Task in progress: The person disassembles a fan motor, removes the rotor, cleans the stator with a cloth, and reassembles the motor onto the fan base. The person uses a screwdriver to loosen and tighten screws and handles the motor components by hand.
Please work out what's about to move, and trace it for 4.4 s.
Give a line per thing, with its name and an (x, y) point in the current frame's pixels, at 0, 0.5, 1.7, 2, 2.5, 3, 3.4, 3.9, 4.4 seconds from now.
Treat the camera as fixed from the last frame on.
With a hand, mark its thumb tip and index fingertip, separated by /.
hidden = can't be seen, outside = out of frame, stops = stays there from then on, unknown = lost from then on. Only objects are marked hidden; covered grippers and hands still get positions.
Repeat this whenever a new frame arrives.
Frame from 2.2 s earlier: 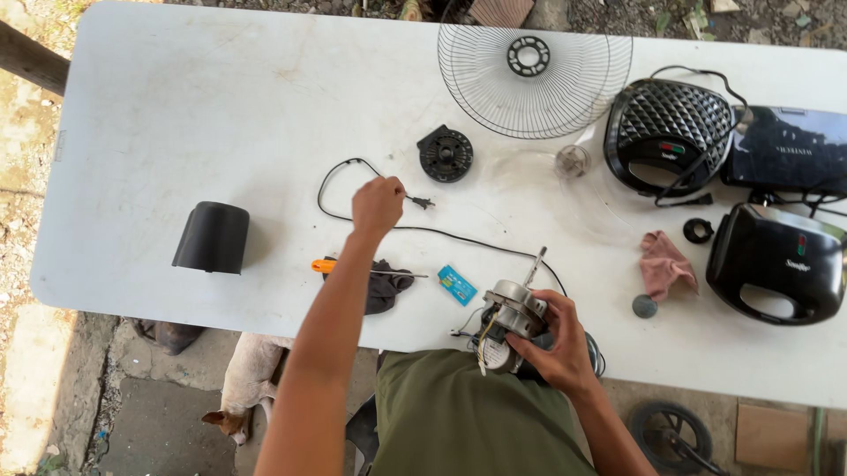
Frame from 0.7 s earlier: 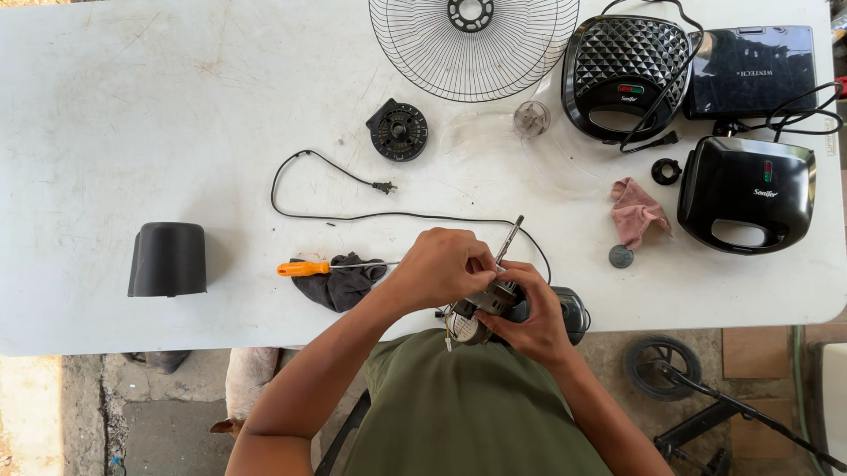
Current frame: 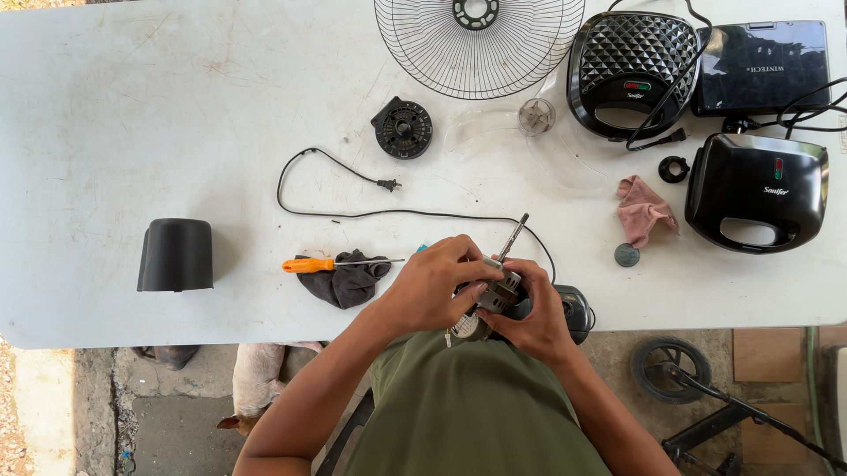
fan motor on black base: (495, 294) (493, 298) (489, 284) (486, 280) stops
orange-handled screwdriver: (332, 264) (332, 264) (328, 271) (328, 332) (395, 361) (393, 367) (405, 365) (402, 348) (397, 352)
left hand: (482, 290)/(496, 277) (475, 291)/(485, 277) (313, 277)/(312, 264) (311, 348)/(316, 334) (378, 370)/(385, 357) (394, 386)/(384, 361) (388, 375)/(396, 360) (364, 365)/(363, 341) (367, 378)/(356, 348)
right hand: (481, 314)/(506, 265) (480, 316)/(496, 276) (487, 302)/(505, 266) (482, 294)/(502, 260) (479, 292)/(501, 260) (480, 289)/(501, 258) stops

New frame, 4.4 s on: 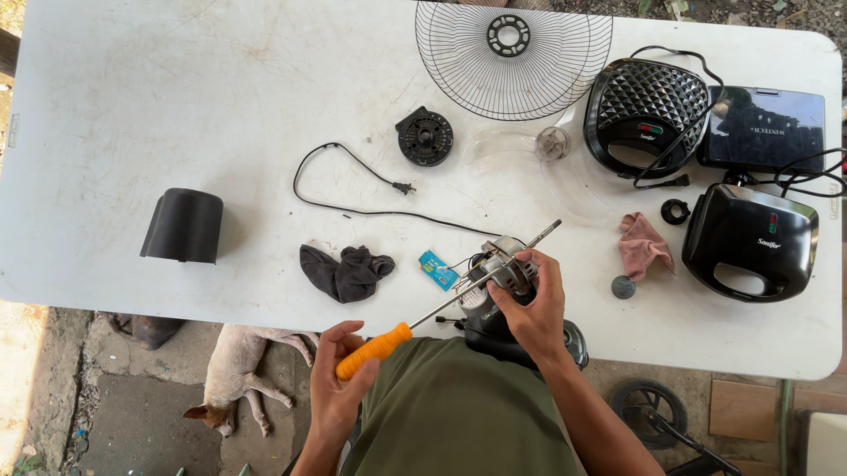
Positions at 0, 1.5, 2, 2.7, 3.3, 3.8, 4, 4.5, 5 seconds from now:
fan motor on black base: (500, 275) (505, 272) (504, 271) (503, 272) (497, 279) (497, 280) (499, 277) (509, 262) (529, 244)
orange-handled screwdriver: (405, 331) (416, 329) (419, 328) (422, 335) (411, 340) (411, 340) (414, 336) (264, 263) (278, 244)
left hand: (368, 357)/(360, 327) (391, 352)/(380, 320) (394, 353)/(393, 326) (409, 355)/(417, 335) (405, 365)/(410, 325) (404, 369)/(412, 324) (410, 364)/(417, 318) (276, 271)/(259, 272) (326, 272)/(303, 275)
right hand: (493, 284)/(517, 258) (497, 281)/(522, 257) (498, 279)/(523, 254) (497, 280)/(522, 255) (490, 291)/(513, 262) (491, 289)/(514, 263) (493, 288)/(516, 260) (525, 251)/(527, 220) (566, 237)/(545, 205)

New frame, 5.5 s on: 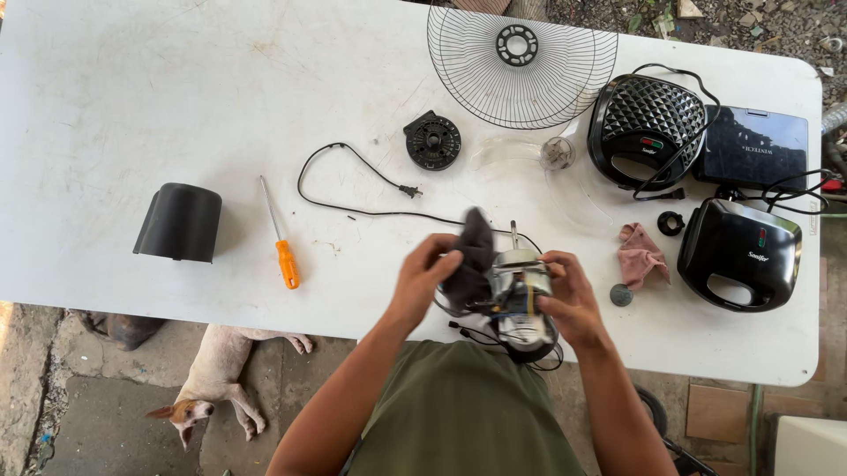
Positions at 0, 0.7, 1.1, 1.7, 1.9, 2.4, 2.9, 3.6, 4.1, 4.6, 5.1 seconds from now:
fan motor on black base: (519, 288) (514, 258) (507, 256) (507, 263) stops
dark gray cloth: (470, 262) (489, 291) (488, 287) (497, 316) (482, 319) (380, 360) (441, 406) (533, 314) (525, 299) (530, 293) (543, 275)
left hand: (454, 256)/(457, 247) (460, 269)/(475, 270) (456, 267)/(471, 265) (465, 341)/(463, 316) (463, 331)/(461, 313) (357, 343)/(379, 323) (437, 339)/(439, 336) (492, 285)/(526, 230) (493, 281)/(529, 239) (494, 280)/(531, 239) (500, 287)/(533, 241)
right hand: (538, 303)/(542, 258) (512, 304)/(554, 289) (552, 296)/(570, 278) (490, 355)/(487, 330) (468, 318)/(456, 313) (431, 328)/(417, 314) (488, 416)/(464, 371) (521, 302)/(545, 266) (519, 283)/(527, 261) (514, 283)/(528, 262) (526, 259)/(530, 244)

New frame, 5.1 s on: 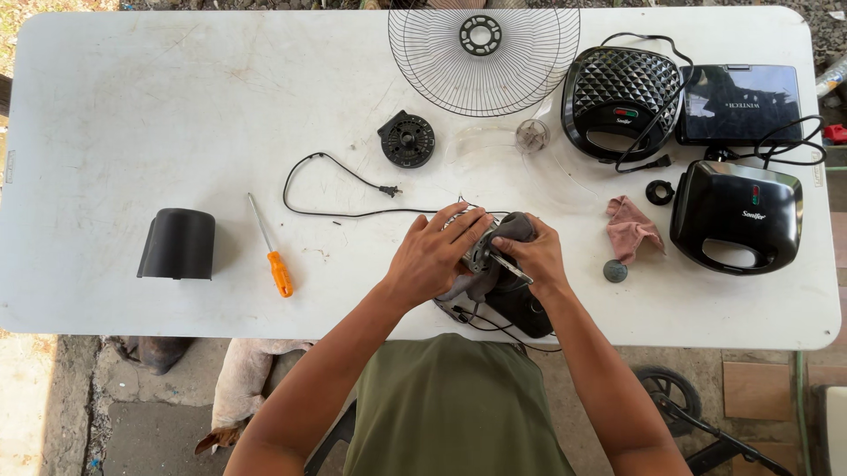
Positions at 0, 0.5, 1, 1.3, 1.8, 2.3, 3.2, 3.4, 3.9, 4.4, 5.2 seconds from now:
fan motor on black base: (478, 247) (475, 244) (475, 245) (479, 244) (479, 247) (482, 246) (482, 246) (482, 246) (482, 246) (477, 243) (660, 230)
dark gray cloth: (503, 249) (500, 245) (503, 236) (496, 260) (492, 278) (491, 326) (389, 313) (402, 312) (399, 306) (352, 282) (338, 292)
left hand: (467, 268)/(488, 217) (466, 268)/(484, 218) (467, 272)/(482, 218) (460, 264)/(483, 217) (466, 272)/(482, 218) (462, 292)/(446, 245) (379, 301)/(368, 319) (384, 318)/(382, 308) (372, 298)/(370, 287) (366, 281)/(346, 284) (391, 242)/(391, 211)
right hand: (498, 239)/(502, 224) (496, 238)/(502, 230) (499, 231)/(500, 229) (479, 268)/(500, 243) (507, 265)/(507, 247) (528, 305)/(517, 295) (408, 306)/(397, 298) (422, 317)/(415, 298) (464, 307)/(468, 296) (465, 286)/(484, 264) (565, 267)/(588, 213)

